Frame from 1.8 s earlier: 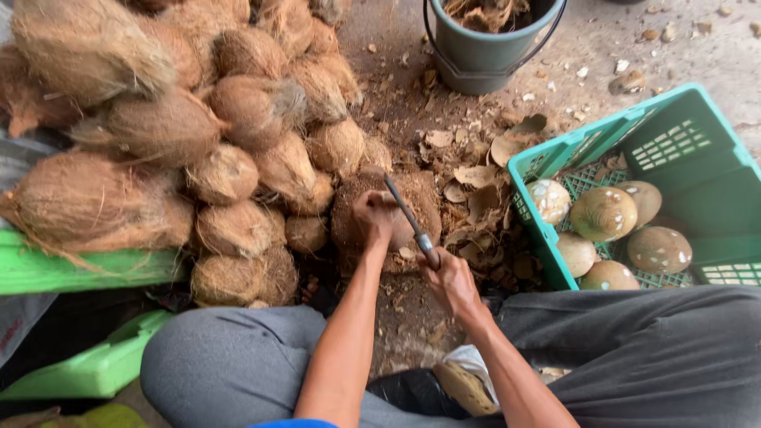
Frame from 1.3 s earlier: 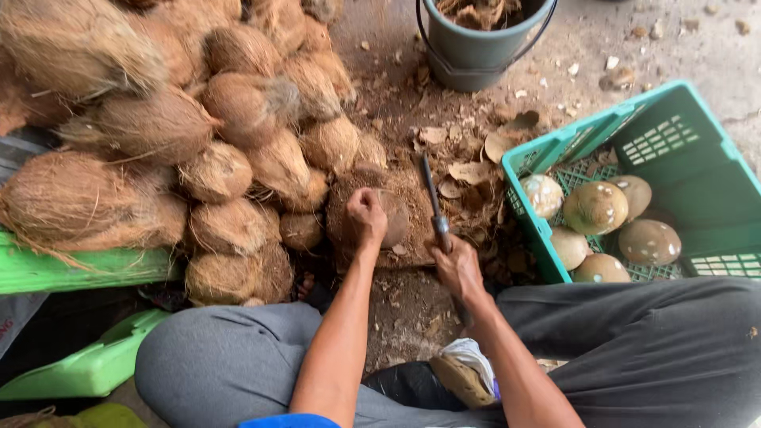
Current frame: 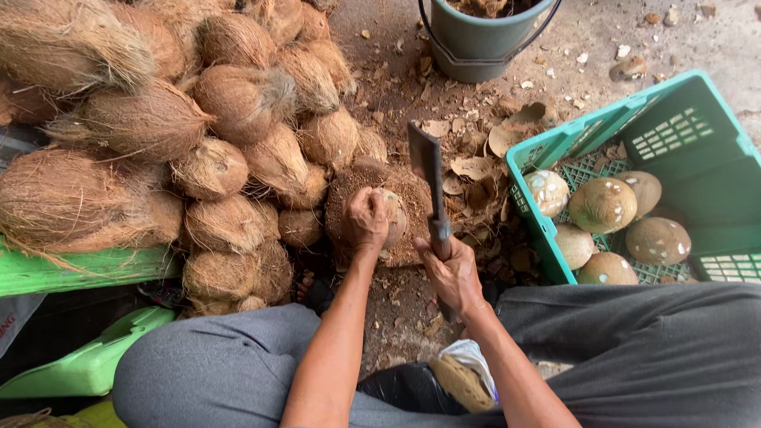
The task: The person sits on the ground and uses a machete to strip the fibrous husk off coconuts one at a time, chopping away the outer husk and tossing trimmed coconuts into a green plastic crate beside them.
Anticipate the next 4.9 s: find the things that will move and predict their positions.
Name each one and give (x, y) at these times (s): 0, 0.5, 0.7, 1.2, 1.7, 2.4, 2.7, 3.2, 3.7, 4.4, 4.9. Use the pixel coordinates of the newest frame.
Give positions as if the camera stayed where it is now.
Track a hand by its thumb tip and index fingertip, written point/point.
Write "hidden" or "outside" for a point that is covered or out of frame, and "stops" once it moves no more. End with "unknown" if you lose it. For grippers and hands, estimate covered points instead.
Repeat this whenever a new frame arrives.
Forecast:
machete with wooden handle: (438, 224) (431, 228) (432, 224) (430, 228) (435, 224) (416, 236) (426, 226) (442, 217) (437, 224) (415, 236) (414, 236)
small trimmed coconut: (380, 219) (371, 218) (371, 211) (376, 214) (373, 214) (374, 214) (376, 217) (364, 219) (372, 217) stops
left hand: (374, 192)/(373, 197) (371, 190)/(362, 194) (364, 186)/(361, 188) (367, 189)/(362, 190) (380, 193)/(343, 187) (366, 194)/(353, 194) (366, 197)/(352, 193) (352, 195)/(343, 196) (366, 187)/(367, 192) (365, 180)/(370, 188) (368, 191)/(372, 195)
right hand: (420, 247)/(433, 264) (417, 251)/(428, 264) (421, 249)/(427, 262) (418, 245)/(423, 259) (422, 246)/(435, 262) (411, 258)/(415, 268) (415, 247)/(420, 260) (443, 245)/(441, 245) (424, 244)/(434, 257) (406, 256)/(417, 266) (416, 263)/(419, 265)

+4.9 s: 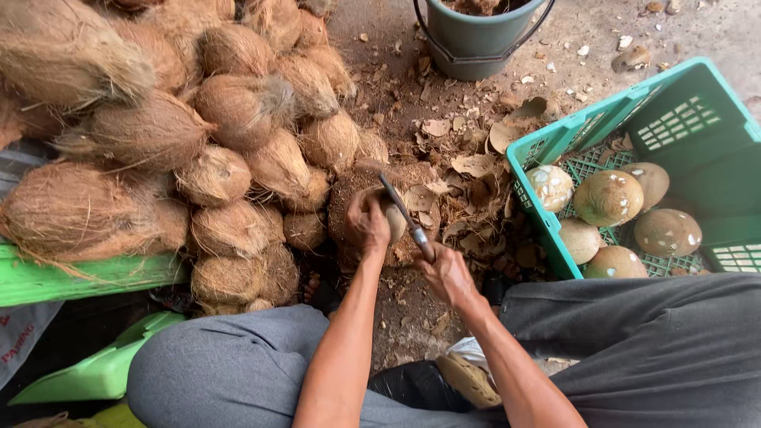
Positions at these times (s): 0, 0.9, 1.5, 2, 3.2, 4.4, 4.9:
machete with wooden handle: (417, 234) (426, 235) (452, 216) (437, 227) (428, 226) stops
left hand: (370, 190)/(374, 194) (383, 194)/(378, 192) (389, 189)/(379, 192) (382, 185)/(371, 190) (350, 178)/(363, 198) (371, 192)/(358, 188) (367, 185)/(367, 199)
right hand: (420, 260)/(423, 263) (418, 256)/(423, 260) (435, 240)/(448, 255) (427, 252)/(428, 258) (420, 247)/(425, 258) (424, 245)/(436, 260) (421, 248)/(422, 254)

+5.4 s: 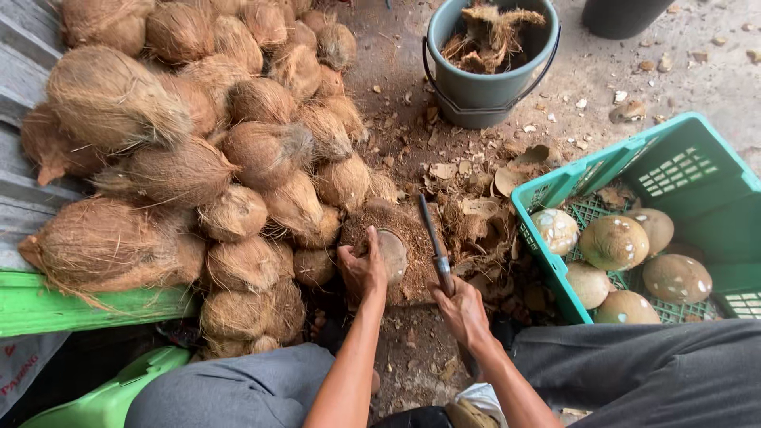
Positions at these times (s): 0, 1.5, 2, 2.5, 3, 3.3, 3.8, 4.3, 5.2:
machete with wooden handle: (441, 264) (462, 252) (444, 270) (453, 266) (447, 268) (431, 278) (429, 280) (438, 279) (430, 281)
left hand: (370, 227)/(358, 245) (395, 233)/(383, 230) (383, 225)/(379, 223) (383, 230)/(383, 229) (369, 232)/(368, 235) (384, 233)/(363, 230) (382, 230)/(377, 243) (389, 237)/(379, 241) (373, 231)/(373, 244)
right hand: (432, 288)/(438, 296) (447, 274)/(455, 284) (433, 290)/(441, 301) (438, 291)/(433, 292) (435, 289)/(432, 291) (422, 297)/(434, 313) (423, 299)/(427, 306) (431, 294)/(436, 306) (426, 297)/(429, 301)

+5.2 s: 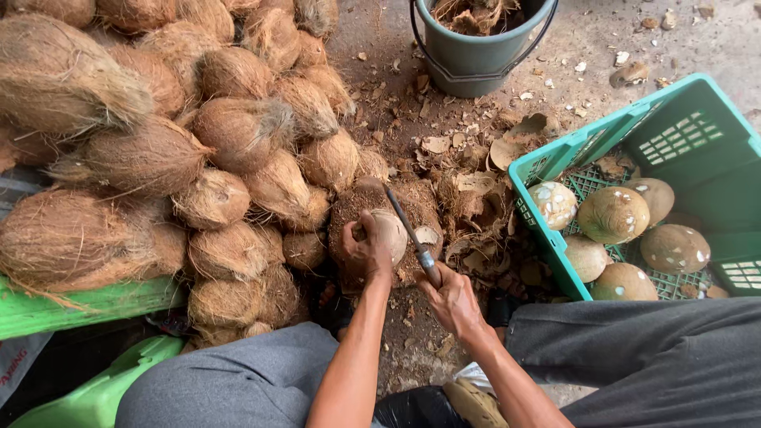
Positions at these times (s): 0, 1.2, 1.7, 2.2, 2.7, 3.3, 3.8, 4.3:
machete with wooden handle: (424, 258) (439, 251) (434, 254) (428, 256) (439, 250) (427, 244) (425, 256) (454, 231)
left hand: (364, 207)/(364, 221) (378, 213)/(370, 212) (383, 206)/(369, 213) (381, 208)/(367, 216) (371, 205)/(363, 209) (374, 205)/(352, 209) (374, 212)/(349, 210) (393, 237)/(362, 212)
right hand: (421, 275)/(424, 279) (428, 274)/(440, 289) (426, 276)/(436, 289) (428, 281)/(443, 290) (437, 279)/(446, 286) (414, 268)/(429, 284) (431, 281)/(431, 280) (439, 252)/(446, 269)

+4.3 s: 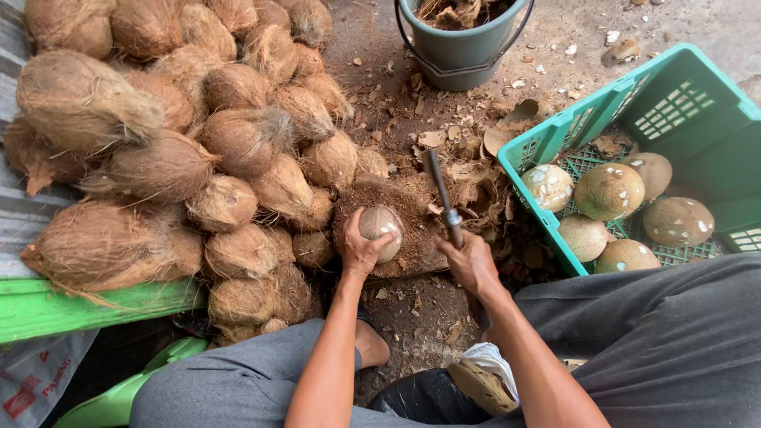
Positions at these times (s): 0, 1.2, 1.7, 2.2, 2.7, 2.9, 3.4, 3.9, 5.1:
machete with wooden handle: (452, 219) (426, 246) (427, 239) (419, 235) (415, 240) (413, 238) (398, 242) (497, 183) (431, 242)
small trimmed coconut: (378, 233) (388, 233) (387, 226) (394, 195) (609, 161) (633, 141) stops
left hand: (394, 229)/(365, 208) (383, 206)/(371, 198) (410, 237)/(372, 199) (417, 192)/(383, 170) (587, 150)/(546, 147) (496, 158)/(483, 145) (235, 221)/(208, 198) (161, 251)/(126, 225) (104, 73)/(18, 83)
right hand: (439, 239)/(448, 256) (427, 259)/(435, 273) (426, 262)/(428, 268) (412, 257)/(416, 269) (402, 262)/(422, 279) (405, 258)/(420, 274) (396, 266)/(414, 277) (469, 207)/(479, 221) (424, 266)/(437, 277)

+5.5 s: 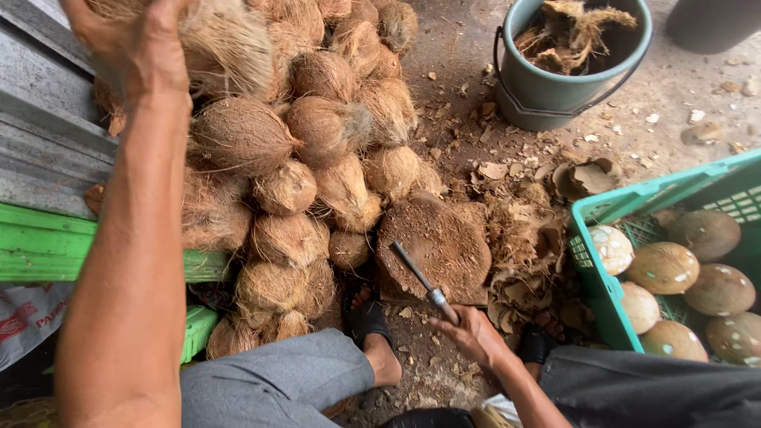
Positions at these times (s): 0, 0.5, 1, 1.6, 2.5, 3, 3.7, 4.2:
machete with wooden handle: (435, 296) (513, 251) (518, 246) (537, 244) (489, 270) (471, 274) (518, 257) (503, 264)
large fibrous coconut: (196, 42) (403, 227) (418, 237) (424, 235) (427, 237) (420, 242) (409, 243) (414, 239)
left hand: outside (407, 208)/(352, 216) (430, 219)/(394, 198) (424, 206)/(393, 203) (439, 211)/(413, 204) (419, 213)/(397, 204) (407, 223)/(387, 209) (429, 246)/(406, 207)
right hand: (441, 319)/(453, 331) (501, 283)/(509, 278) (502, 277)/(508, 271) (503, 276)/(506, 292) (484, 280)/(482, 293) (461, 297)/(467, 312) (502, 278)/(523, 269) (443, 262)/(449, 236)

